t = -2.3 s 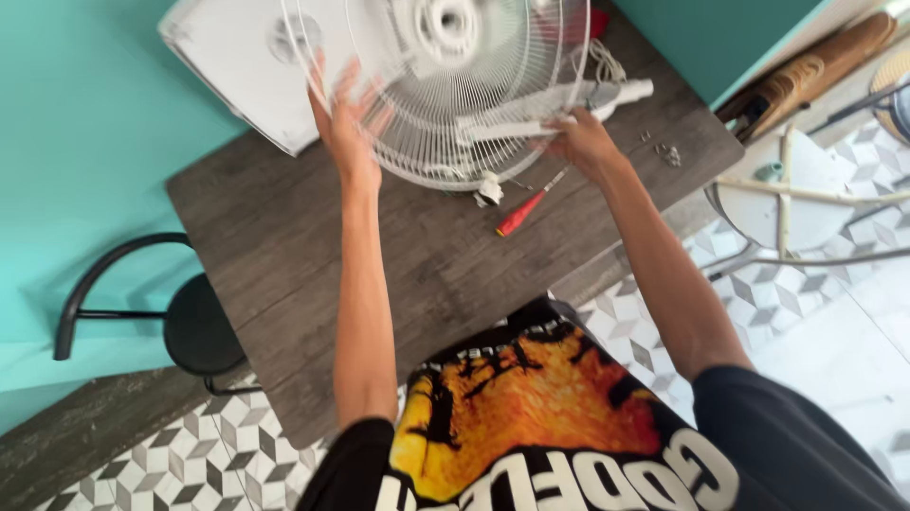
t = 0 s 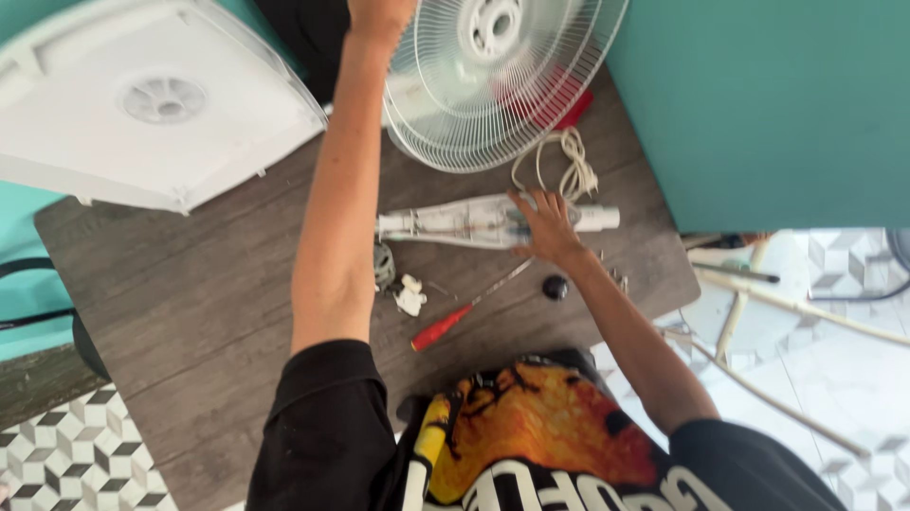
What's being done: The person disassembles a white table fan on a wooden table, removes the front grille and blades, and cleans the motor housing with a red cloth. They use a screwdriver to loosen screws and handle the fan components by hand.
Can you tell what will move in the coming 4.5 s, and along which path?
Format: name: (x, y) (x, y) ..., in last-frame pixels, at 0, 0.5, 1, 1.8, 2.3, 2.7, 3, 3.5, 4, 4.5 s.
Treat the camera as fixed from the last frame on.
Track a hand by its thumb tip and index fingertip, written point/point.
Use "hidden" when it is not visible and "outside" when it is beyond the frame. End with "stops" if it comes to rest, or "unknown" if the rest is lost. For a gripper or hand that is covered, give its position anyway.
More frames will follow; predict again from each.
white wire fan grille: hidden (500, 45) (494, 87) (484, 161) stops
gray metal fan motor: (381, 267) (381, 267) (381, 267) (384, 266) (382, 253) (391, 263) (374, 281) (354, 305) (353, 314) (386, 308)
white fan neck housing: (491, 221) (496, 227) (498, 226) (498, 226) (498, 226) (513, 234) (519, 233) (521, 227) (500, 215) (500, 215)
red-handled screwdriver: (462, 311) (462, 311) (462, 311) (462, 311) (462, 311) (462, 311) (462, 311) (462, 311) (465, 308) (516, 301)
right hand: (514, 252)/(511, 190) (508, 261)/(508, 197) (497, 254)/(489, 195) (463, 287)/(456, 240) (472, 273)/(485, 250) (492, 235)/(488, 238) (489, 242)/(481, 242) (501, 243)/(501, 243) (420, 324)/(426, 286) (408, 313)/(400, 312)

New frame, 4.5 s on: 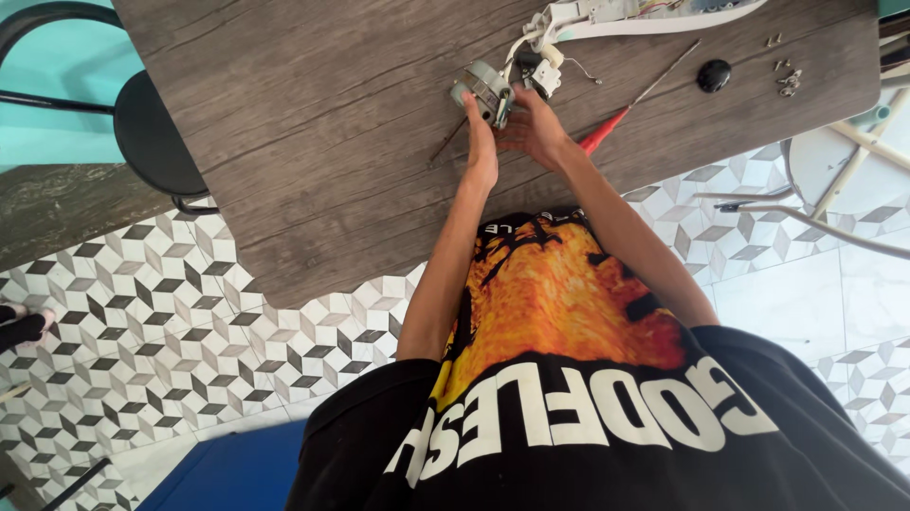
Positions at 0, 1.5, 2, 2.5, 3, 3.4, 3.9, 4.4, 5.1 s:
gray metal fan motor: (483, 92) (474, 113) (478, 138) (472, 146) (423, 160) stops
left hand: (467, 98)/(492, 100) (483, 126)/(450, 100) (501, 161)/(469, 119) (513, 160)/(480, 126) (585, 36)/(580, 10) outside outside outside outside
right hand: (515, 92)/(499, 100) (514, 94)/(508, 96) (620, 132)/(626, 124) (615, 122)/(629, 124) (696, 26)/(684, 37) outside outside outside outside

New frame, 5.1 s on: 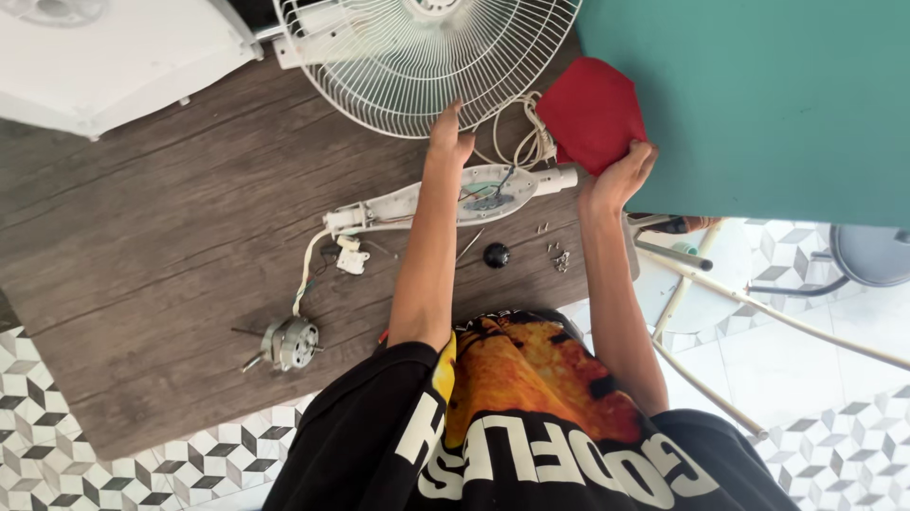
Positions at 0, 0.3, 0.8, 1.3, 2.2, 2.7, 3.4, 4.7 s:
white wire fan grille: (429, 28) (405, 150) stops
gray metal fan motor: (290, 342) (290, 342) (290, 342) (321, 323) (328, 329) (337, 287) (354, 275) (352, 243)
red cloth: (591, 114) (497, 156) (457, 314) (393, 381) (307, 373) (325, 368) (358, 302) (355, 331)
left hand: (454, 96)/(455, 98) (467, 141)/(468, 139) (443, 313)/(426, 293) (283, 366)/(275, 352) (313, 391)/(289, 344) (293, 343)/(307, 309) (292, 313)/(330, 309) (268, 284)/(314, 264)
right hand: (639, 146)/(634, 140) (544, 174)/(539, 162) (459, 309)/(444, 295) (398, 372)/(390, 352) (294, 371)/(319, 362) (315, 377)/(335, 363) (345, 307)/(365, 289) (344, 327)/(354, 315)

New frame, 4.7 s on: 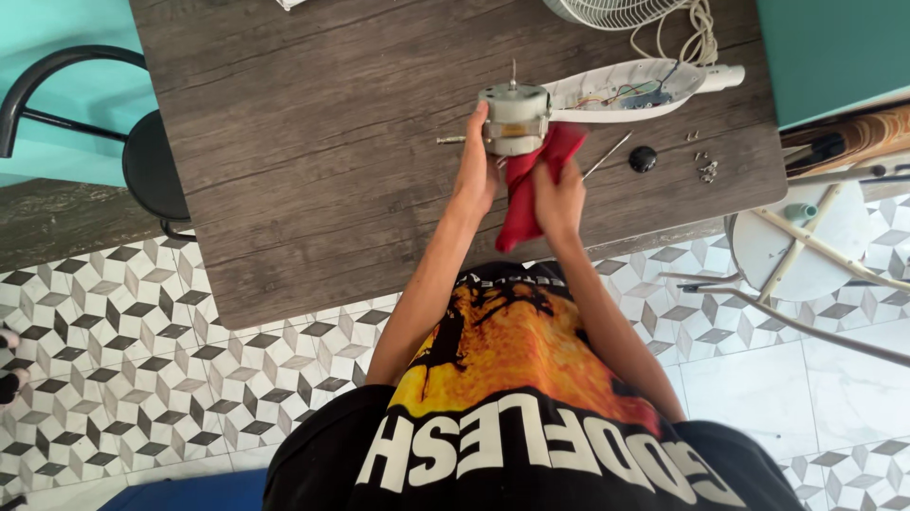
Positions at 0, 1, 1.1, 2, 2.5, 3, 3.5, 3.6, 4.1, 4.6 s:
gray metal fan motor: (515, 118) (515, 125) (509, 127) (473, 111) (476, 124) (472, 130) (484, 133) (482, 138) (491, 132) (486, 126)
red cloth: (537, 177) (535, 187) (534, 191) (542, 234) (553, 228) (524, 146) (515, 193) (522, 187) (533, 151) (517, 163)
left hand: (477, 109)/(506, 108) (499, 159)/(463, 135) (529, 151)/(468, 84) (491, 114)/(442, 68) (484, 118)/(461, 101) (476, 120)/(463, 107) (462, 107)/(466, 109) (461, 112)/(466, 114) (474, 119)/(492, 128) (457, 120)/(489, 135)
right hand: (531, 168)/(537, 163) (514, 173)/(539, 182) (510, 181)/(535, 182) (515, 204)/(536, 210) (545, 187)/(543, 192) (504, 132)/(517, 120) (517, 160)/(514, 162) (524, 153)/(520, 154) (530, 134)/(530, 133) (515, 142)/(521, 138)

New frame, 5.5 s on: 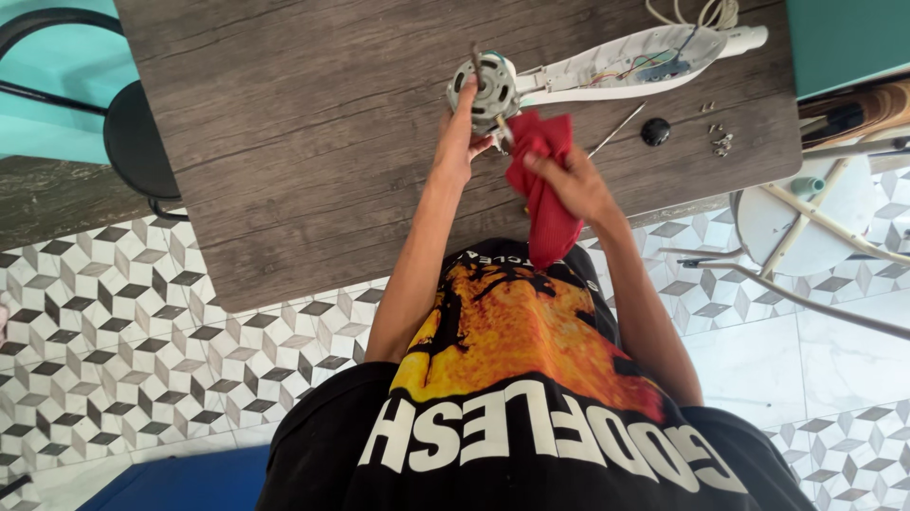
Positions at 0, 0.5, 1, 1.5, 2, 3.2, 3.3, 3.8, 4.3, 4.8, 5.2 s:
gray metal fan motor: (485, 91) (496, 93) (494, 118) (505, 115) (504, 102) (495, 83) (488, 83) (497, 104) (495, 118) (483, 109) (478, 113)
red cloth: (546, 182) (536, 154) (561, 138) (609, 89) (549, 122) (528, 128) (523, 125) (547, 88) (570, 90) (533, 142) (538, 158)
left hand: (471, 84)/(481, 95) (484, 88)/(499, 101) (475, 99)/(495, 72) (493, 87)/(488, 85) (492, 82)/(489, 72) (463, 82)/(489, 88) (458, 84)/(490, 90) (460, 99)/(497, 98) (468, 113)/(496, 110) (456, 106)/(485, 99) (450, 101)/(478, 97)
right hand: (524, 149)/(525, 129) (528, 138)/(525, 121) (551, 120)/(544, 107) (607, 60)/(626, 44) (545, 82)/(553, 77) (524, 110)/(535, 102) (523, 103)/(532, 99) (530, 78)/(554, 68) (550, 58)/(564, 54) (529, 113)/(534, 109) (524, 131)/(528, 122)

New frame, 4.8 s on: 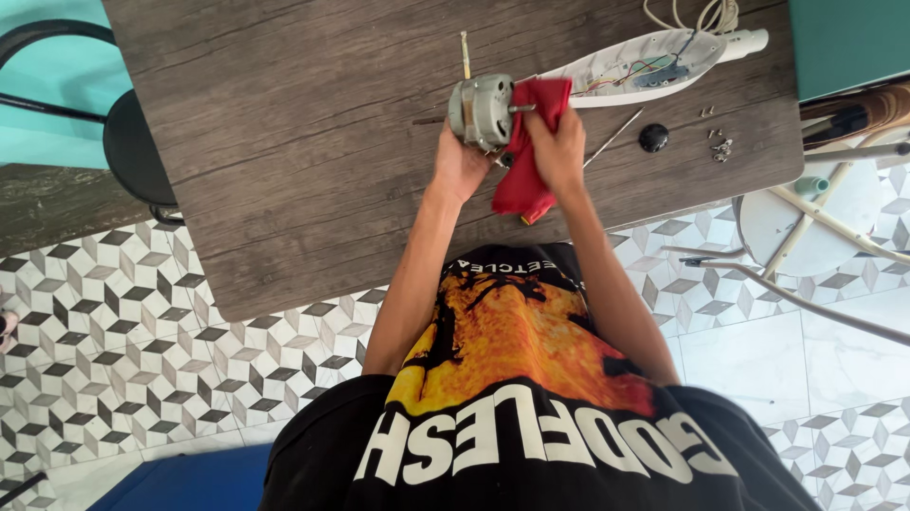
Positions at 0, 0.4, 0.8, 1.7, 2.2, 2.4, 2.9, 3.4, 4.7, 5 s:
gray metal fan motor: (482, 112) (476, 116) (495, 120) (500, 108) (501, 120) (514, 122) (521, 126) (523, 119) (494, 127) hidden
red cloth: (532, 145) (537, 160) (549, 96) (545, 103) (534, 106) (551, 95) (585, 92) (557, 144) (517, 209) (504, 156)
left hand: (455, 109)/(484, 102) (448, 105)/(476, 100) (465, 113)/(486, 107) (477, 99)/(490, 87) (491, 108)/(499, 96) (494, 107)/(499, 94) (504, 100)/(510, 88) (511, 90)/(512, 85) (473, 64)/(483, 92) (471, 67)/(485, 98)
right hand: (527, 116)/(532, 111) (522, 134)/(526, 124) (523, 100)/(536, 70) (522, 101)/(538, 82) (520, 124)/(529, 98) (530, 65)/(556, 41) (573, 47)/(581, 45) (572, 109)/(569, 92) (518, 173)/(516, 169) (497, 138)/(523, 100)

